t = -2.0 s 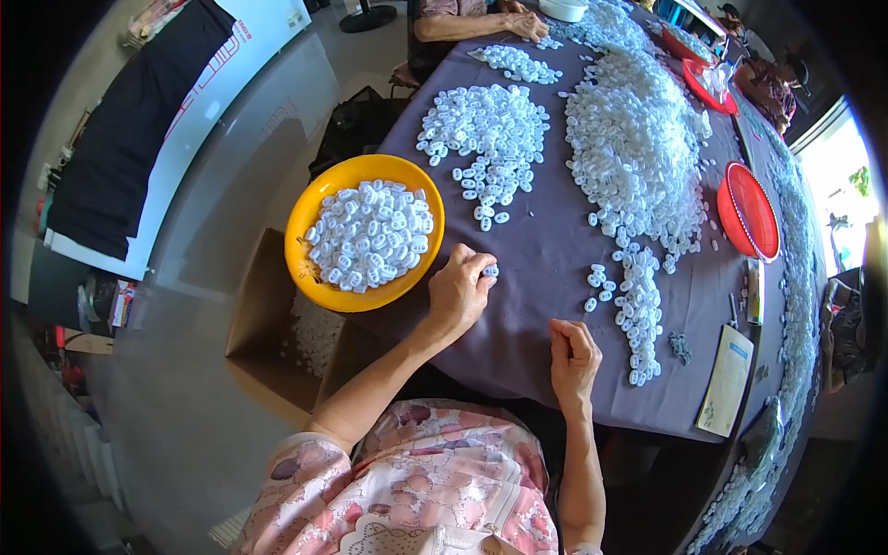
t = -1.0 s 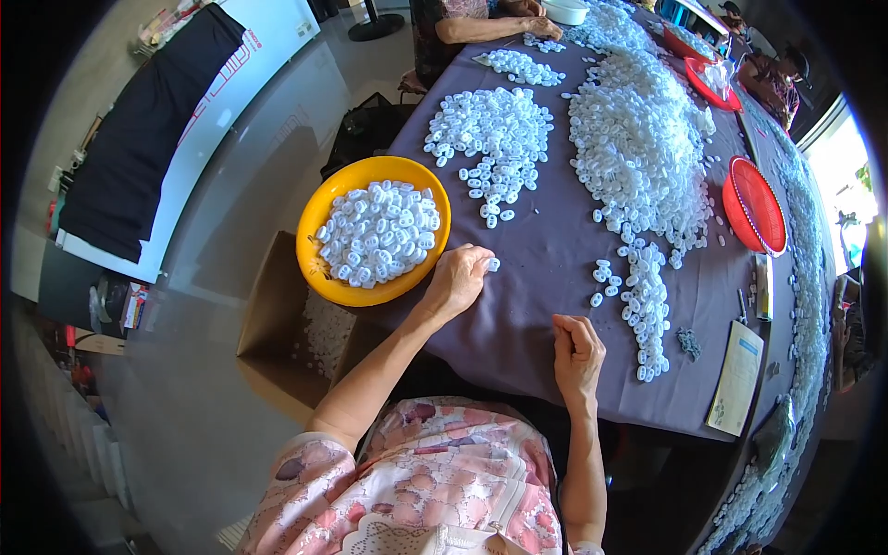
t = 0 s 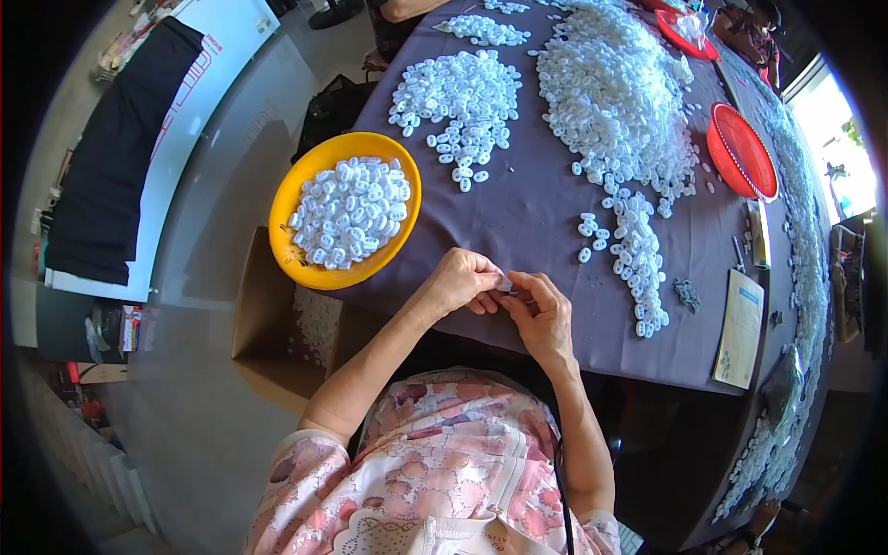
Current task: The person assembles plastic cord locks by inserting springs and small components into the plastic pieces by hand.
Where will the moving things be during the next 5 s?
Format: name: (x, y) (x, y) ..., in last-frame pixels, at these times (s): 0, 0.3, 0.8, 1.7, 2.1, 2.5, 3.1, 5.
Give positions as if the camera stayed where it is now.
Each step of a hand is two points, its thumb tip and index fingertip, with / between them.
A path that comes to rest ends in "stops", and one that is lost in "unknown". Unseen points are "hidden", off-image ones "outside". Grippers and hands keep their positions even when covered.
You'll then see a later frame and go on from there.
white oval plastic cord lock: (504, 282) (454, 247) (414, 207) hidden hidden hidden hidden hidden
left hand: (504, 276)/(506, 284) (445, 243)/(451, 244) (412, 218)/(415, 203) (551, 287)/(554, 283) (553, 287)/(555, 283) (571, 241)/(572, 239) (614, 197)/(612, 195) (573, 304)/(575, 305)
right hand: (510, 298)/(513, 274) (516, 301)/(519, 286) (656, 311)/(656, 305) (673, 282)/(678, 283) (676, 277)/(676, 277) (687, 290)/(689, 293) (688, 306)/(688, 311) (583, 295)/(584, 299)

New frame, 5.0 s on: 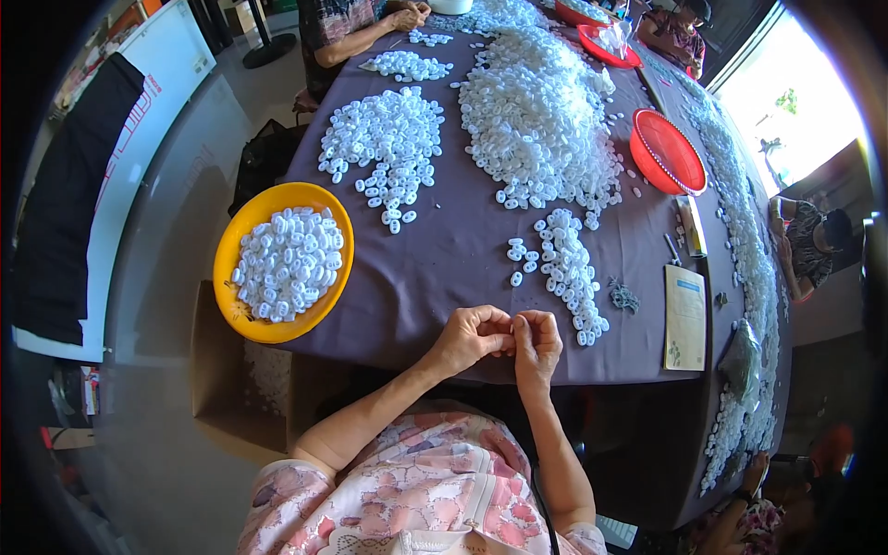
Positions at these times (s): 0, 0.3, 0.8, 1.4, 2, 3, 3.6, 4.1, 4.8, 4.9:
white oval plastic cord lock: (516, 279) (516, 279) (516, 279) (516, 279) (516, 279) (516, 279) (518, 294) (520, 307) (515, 308) (513, 310)
left hand: (510, 326)/(512, 326) (505, 318)/(508, 322) (506, 319)/(508, 324) (506, 326)/(509, 332) (507, 319)/(510, 324) stops
right hand: (519, 315)/(520, 319) (518, 321)/(518, 319) (513, 328)/(518, 319) (512, 330)/(515, 327) (515, 327)/(515, 326) (519, 315)/(519, 302) (522, 278)/(519, 271) (523, 307)/(518, 301) stops

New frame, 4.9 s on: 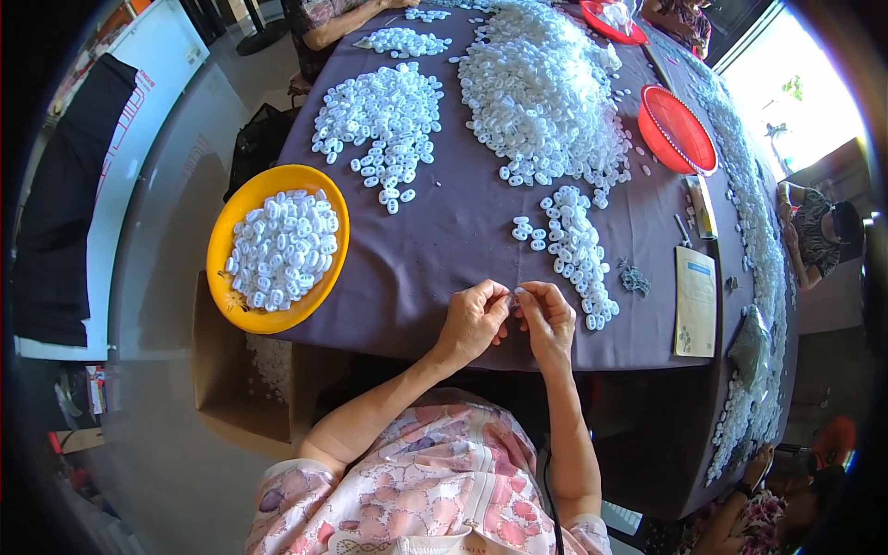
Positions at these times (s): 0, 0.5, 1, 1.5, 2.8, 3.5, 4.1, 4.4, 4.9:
right hand: (524, 291)/(520, 288) (527, 292)/(522, 288) (528, 292)/(526, 286) (526, 293)/(526, 287) (527, 310)/(526, 301) stops

